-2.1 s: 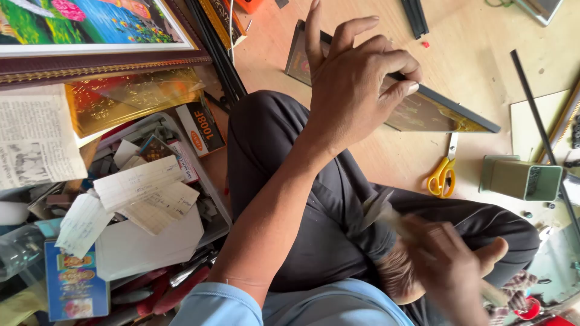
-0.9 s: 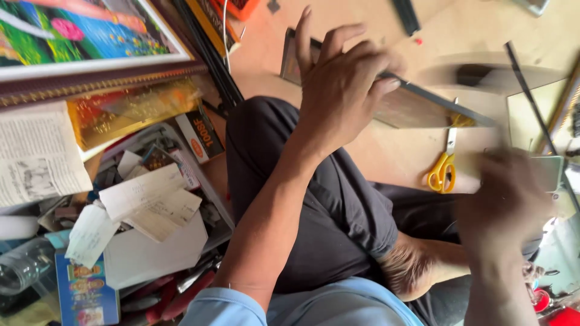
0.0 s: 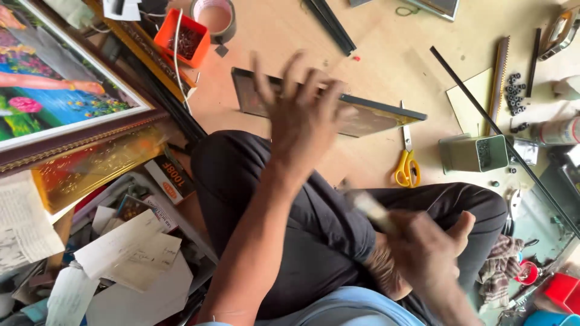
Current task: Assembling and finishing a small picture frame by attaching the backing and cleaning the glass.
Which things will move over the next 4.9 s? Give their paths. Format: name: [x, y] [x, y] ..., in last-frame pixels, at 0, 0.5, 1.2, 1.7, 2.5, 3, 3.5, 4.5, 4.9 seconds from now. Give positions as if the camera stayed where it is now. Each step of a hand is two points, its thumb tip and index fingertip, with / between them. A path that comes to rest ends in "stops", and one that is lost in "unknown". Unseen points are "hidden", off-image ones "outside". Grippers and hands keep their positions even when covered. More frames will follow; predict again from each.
small black-edged picture frame: [344, 112] [379, 77] [365, 94] [369, 106] [367, 109] [372, 111] [352, 116] [380, 114] [343, 109]
wooden-handled hammer: [385, 220] [365, 220] stops
long black edging strip: [507, 145] [507, 145] [498, 79] [548, 159] [542, 133] [533, 134] [460, 114] [502, 122] [499, 127]
left hand: [357, 110]/[345, 93] [335, 79]/[311, 70] [299, 70]/[300, 72] [296, 63]/[305, 68] [297, 68]/[309, 72] [300, 71]/[310, 77] [350, 100]/[302, 29] [323, 62]/[303, 9] [441, 97]/[477, 84]
right hand: [392, 228]/[397, 217] [442, 126]/[453, 122] [494, 81]/[491, 65] [522, 160]/[530, 138] [498, 126]/[503, 116] [485, 128]/[489, 113] [348, 93]/[349, 81] [448, 100]/[449, 98] [435, 122]/[448, 110]

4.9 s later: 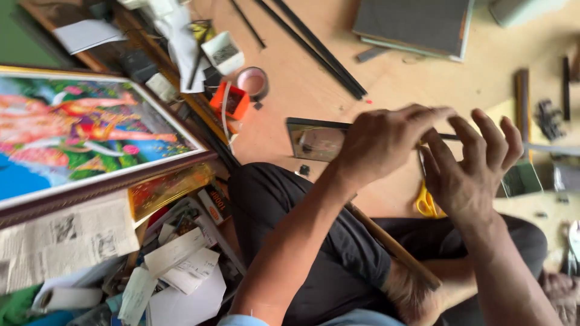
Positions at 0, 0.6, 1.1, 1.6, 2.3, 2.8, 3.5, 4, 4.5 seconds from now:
small black-edged picture frame: [343, 142] [332, 144] [336, 145] [325, 143] [323, 143] [320, 143] [324, 141] [323, 142] [330, 144]
long black edging strip: [480, 141] [460, 140] [475, 141] [454, 142] [455, 139] [458, 142] [510, 130] hidden hidden
yellow-handled scissors: [425, 195] [428, 186] [428, 184] [474, 166] [417, 186] [419, 177] [429, 167] [434, 177] [412, 175]
left hand: [421, 123]/[446, 109] [425, 143]/[423, 131] [423, 142]/[417, 136] [406, 138]/[404, 133] [413, 139]/[409, 130] [413, 141]/[409, 133] [402, 129]/[417, 113] [394, 120]/[420, 95] [408, 129]/[417, 99]
right hand: [423, 144]/[429, 133] [433, 197]/[440, 195] [421, 208]/[441, 204] [457, 184]/[444, 179] [403, 237]/[399, 201] [408, 223]/[403, 188] [410, 195]/[411, 181] [434, 191]/[449, 188] [414, 146]/[418, 126]

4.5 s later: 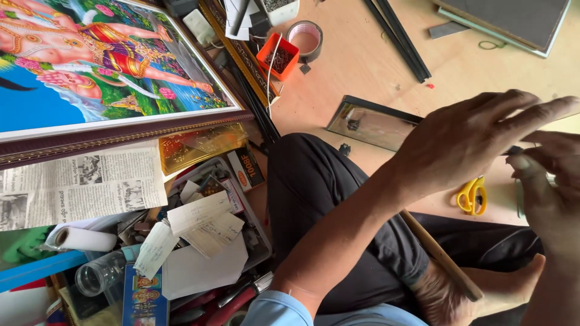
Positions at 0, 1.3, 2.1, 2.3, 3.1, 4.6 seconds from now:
small black-edged picture frame: [403, 131] [430, 124] [412, 122] [427, 130] [426, 130] [415, 110]
left hand: [511, 135]/[558, 103] [428, 110]/[423, 95] [442, 108]/[436, 93] [442, 118]/[431, 104] [434, 121]/[429, 106] [414, 113]/[426, 99]

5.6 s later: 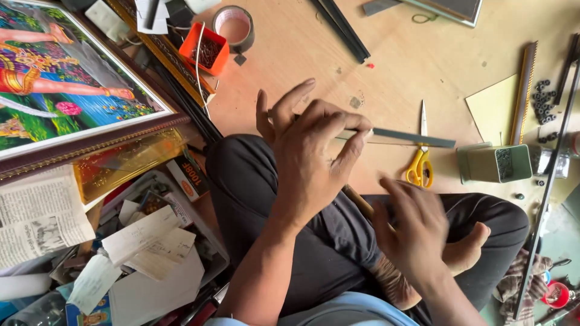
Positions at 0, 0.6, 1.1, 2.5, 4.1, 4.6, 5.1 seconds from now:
small black-edged picture frame: [372, 135] [373, 140] [358, 140] [364, 131] hidden hidden hidden
wooden-handled hammer: [366, 208] [384, 215] [509, 183] [537, 145] [386, 172] stops
left hand: [366, 135]/[367, 131] [366, 134]/[365, 131] [362, 130]/[359, 127] [354, 128]/[358, 121] [344, 131]/[338, 117] [345, 130]/[335, 119] [344, 114]/[330, 98]
right hand: [377, 202]/[385, 177] [385, 224]/[377, 203] [489, 194]/[470, 172] [498, 204]/[499, 194] unknown

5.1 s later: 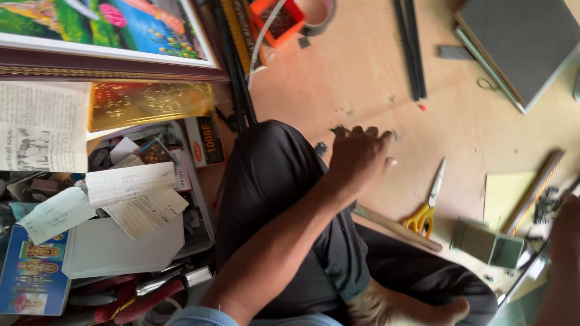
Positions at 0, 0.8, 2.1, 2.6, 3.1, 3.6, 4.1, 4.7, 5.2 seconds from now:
gray-backed picture panel: [517, 43] [475, 11] [364, 151] [376, 160] [365, 162] [363, 159] [346, 122] [337, 146] [345, 149]
checkered cloth rag: outside outside outside outside outside [497, 321] [315, 165] [379, 130] [403, 201]
left hand: [395, 162]/[388, 138] [390, 149]/[383, 132] [351, 108]/[349, 72] [357, 124]/[357, 100] [346, 102]/[349, 80] [347, 118]/[353, 72] [329, 93]/[334, 75] [328, 101]/[333, 81] [328, 93]/[332, 75]
right hand: [542, 181]/[551, 184] [468, 46]/[489, 24] [445, 254]/[455, 237] outside outside outside [323, 167]/[331, 126] [385, 127]/[392, 106] [429, 194]/[434, 194]

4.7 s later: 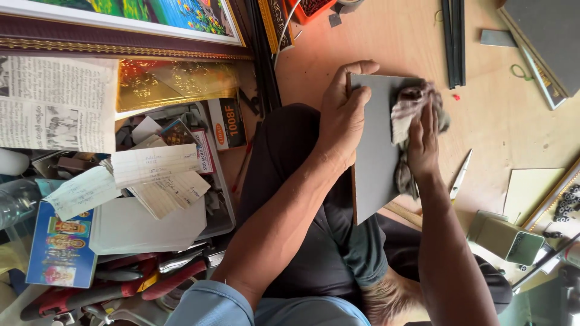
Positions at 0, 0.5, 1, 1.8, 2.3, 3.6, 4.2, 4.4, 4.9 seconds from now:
gray-backed picture panel: [381, 145] [388, 145] [391, 132] [391, 147] [398, 151] [449, 171] [449, 133] [443, 149] [502, 198]
checkered cloth rag: [417, 127] [434, 201] [384, 110] [412, 170] [432, 245] [427, 209] [545, 151] [538, 169] [498, 154]
left hand: [369, 92]/[376, 70] [369, 83]/[374, 62] [366, 81]/[366, 54] [373, 91]/[377, 72] [382, 103]/[391, 71] [381, 104]/[366, 87] [439, 113]/[428, 73] [456, 143]/[454, 117] [456, 150]/[491, 124]
right hand: [417, 122]/[426, 99] [457, 195]/[462, 195] [370, 137]/[373, 104] [415, 149]/[420, 134] [469, 206]/[442, 186] [445, 224]/[455, 209] outside/[577, 172] outside [504, 180]/[524, 164]

